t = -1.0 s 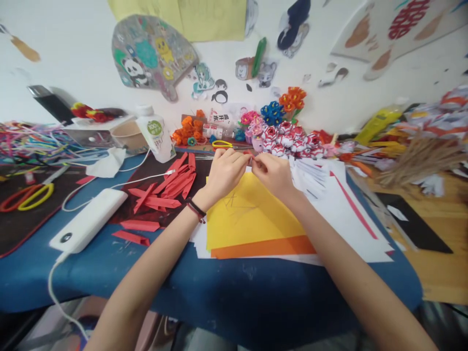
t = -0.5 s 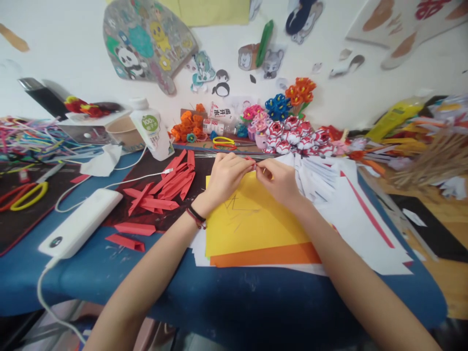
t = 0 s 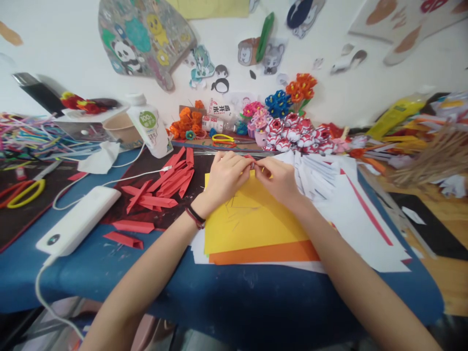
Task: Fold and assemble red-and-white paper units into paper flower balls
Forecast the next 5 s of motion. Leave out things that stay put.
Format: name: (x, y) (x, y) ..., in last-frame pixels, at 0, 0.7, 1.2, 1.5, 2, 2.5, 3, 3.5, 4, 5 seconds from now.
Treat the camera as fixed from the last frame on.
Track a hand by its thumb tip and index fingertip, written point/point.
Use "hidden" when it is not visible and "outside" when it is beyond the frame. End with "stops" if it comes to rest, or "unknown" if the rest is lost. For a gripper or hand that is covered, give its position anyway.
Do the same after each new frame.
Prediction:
red-and-white folded paper flower: (252, 163) (248, 168) (251, 169) (251, 166) (253, 171) (253, 171) (248, 166) (243, 173) (245, 173) (250, 167)
left hand: (250, 165)/(254, 163) (244, 175)/(247, 178) (246, 174)/(247, 178) (249, 169)/(247, 172) (251, 168)/(249, 172) (251, 168)/(250, 174) (246, 163)/(247, 167) (239, 164)/(237, 169) (231, 163)/(233, 160) (248, 175)/(250, 172)
right hand: (257, 167)/(253, 171) (260, 177)/(253, 182) (258, 175)/(250, 178) (257, 170)/(252, 169) (260, 170)/(255, 174) (259, 168)/(255, 174) (249, 171)/(254, 173) (251, 179)/(254, 185) (252, 178)/(256, 184) (253, 170)/(255, 173)

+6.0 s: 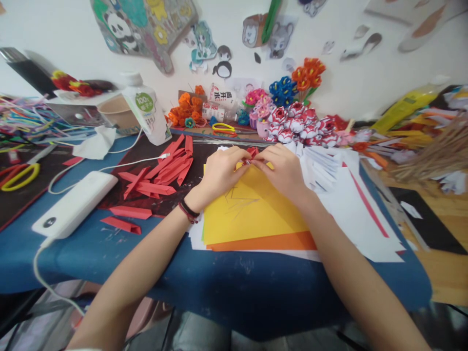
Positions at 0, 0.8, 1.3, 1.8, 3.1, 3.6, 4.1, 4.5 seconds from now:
red-and-white folded paper flower: (252, 156) (251, 158) (246, 159) (243, 160) (249, 161) stops
left hand: (247, 164)/(249, 161) (241, 163)/(239, 163) (230, 158)/(231, 159) (227, 158)/(228, 158) (237, 163)/(242, 166) (247, 166)/(246, 164) (245, 167)/(246, 167) (245, 170)/(246, 173)
right hand: (252, 160)/(253, 163) (266, 167)/(263, 169) (263, 168)/(261, 171) (259, 169)/(258, 175) (257, 170)/(255, 173) (259, 166)/(256, 170) (257, 166)/(250, 167) (259, 170)/(255, 173)

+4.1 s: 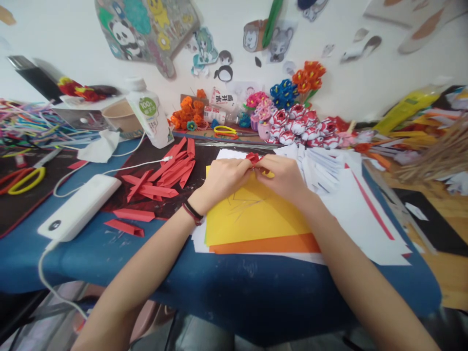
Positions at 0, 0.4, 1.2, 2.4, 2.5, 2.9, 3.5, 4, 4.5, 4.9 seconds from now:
left hand: (247, 170)/(248, 169) (247, 172)/(247, 175) (252, 175)/(251, 177) (254, 169)/(249, 170) (254, 168)/(252, 169) (252, 164)/(250, 168) (252, 165)/(251, 168) (253, 159)/(250, 161) (254, 156)/(248, 161) (242, 154)/(240, 159)
right hand: (259, 169)/(252, 169) (261, 172)/(257, 176) (264, 175)/(262, 182) (267, 164)/(262, 168) (268, 163)/(262, 168) (262, 160)/(259, 163) (255, 163)/(259, 166) (262, 154)/(260, 154) (257, 161)/(255, 163) (254, 165)/(250, 167)

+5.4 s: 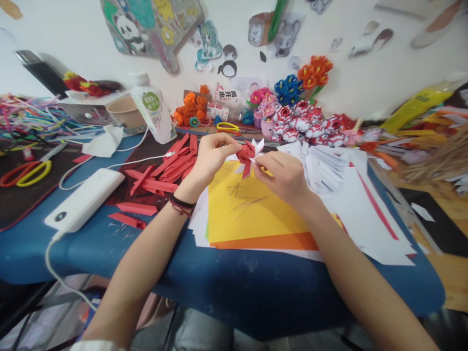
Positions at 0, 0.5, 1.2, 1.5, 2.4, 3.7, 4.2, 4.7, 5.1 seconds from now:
red-and-white folded paper flower: (248, 155) (250, 151) (257, 141) (261, 142) (262, 139) (262, 140) (259, 137) (260, 142) (265, 139)
left hand: (241, 146)/(239, 151) (243, 143)/(240, 145) (242, 152)/(241, 156) (244, 153)/(242, 157) (247, 155)/(241, 163) (247, 156)/(243, 165) (243, 149)/(244, 154) (243, 149)/(245, 155) (257, 150)/(251, 157)
right hand: (257, 162)/(256, 169) (261, 159)/(257, 163) (265, 152)/(268, 157) (272, 151)/(274, 154) (259, 149)/(260, 149) (267, 147)/(268, 146) (284, 136)/(288, 134) (271, 147)/(273, 156) (273, 144)/(272, 156)

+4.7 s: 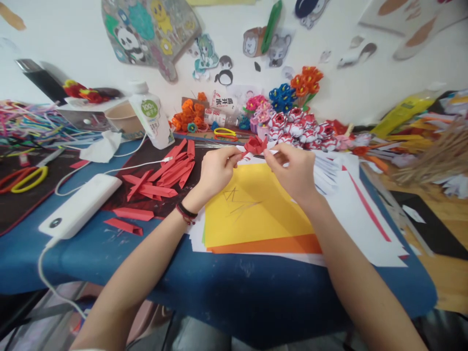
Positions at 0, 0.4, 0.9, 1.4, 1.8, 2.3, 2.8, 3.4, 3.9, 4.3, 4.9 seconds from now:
red-and-white folded paper flower: (255, 147) (260, 144) (254, 151) (251, 146) (249, 147) (249, 151) (243, 158) (242, 161) (254, 149) (257, 154) (256, 158)
left hand: (238, 155)/(241, 160) (252, 156)/(246, 163) (252, 165)/(248, 175) (251, 163)/(249, 165) (255, 162)/(253, 160) (248, 155)/(246, 160) (238, 155)/(238, 161) (236, 153)/(236, 158) (234, 159)/(241, 151) (251, 166)/(255, 162) (250, 164)/(256, 160)
right hand: (265, 153)/(268, 161) (267, 150)/(267, 161) (261, 156)/(265, 171) (254, 164)/(256, 160) (256, 156)/(256, 155) (250, 162)/(252, 157) (249, 163)/(246, 165) (249, 166)/(246, 167) (262, 148)/(263, 153) (264, 147)/(265, 163) (257, 159)/(256, 161)

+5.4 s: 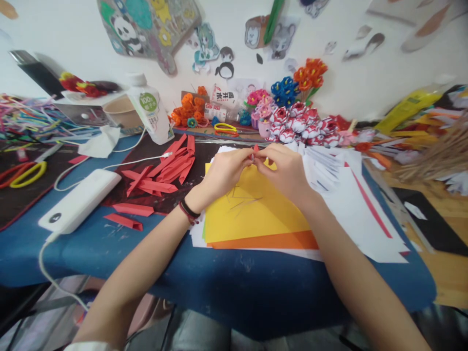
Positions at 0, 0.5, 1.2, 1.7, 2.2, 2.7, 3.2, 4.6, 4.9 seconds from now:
red-and-white folded paper flower: (254, 154) (256, 154) (249, 152) (250, 159) (252, 158) (253, 160) (255, 162) (256, 165) (256, 166)
left hand: (249, 161)/(256, 157) (250, 157)/(259, 155) (247, 161)/(248, 163) (244, 172)/(244, 175) (247, 166)/(245, 164) (250, 164)/(250, 167) (251, 171)/(256, 174) (239, 170)/(253, 167) (246, 172)/(252, 168)
right hand: (258, 159)/(253, 161) (261, 157)/(259, 163) (259, 160)/(250, 160) (259, 171)/(251, 174) (261, 165)/(254, 168) (265, 165)/(257, 167) (265, 168)/(256, 171) (267, 172)/(257, 178) (266, 175)/(259, 177)

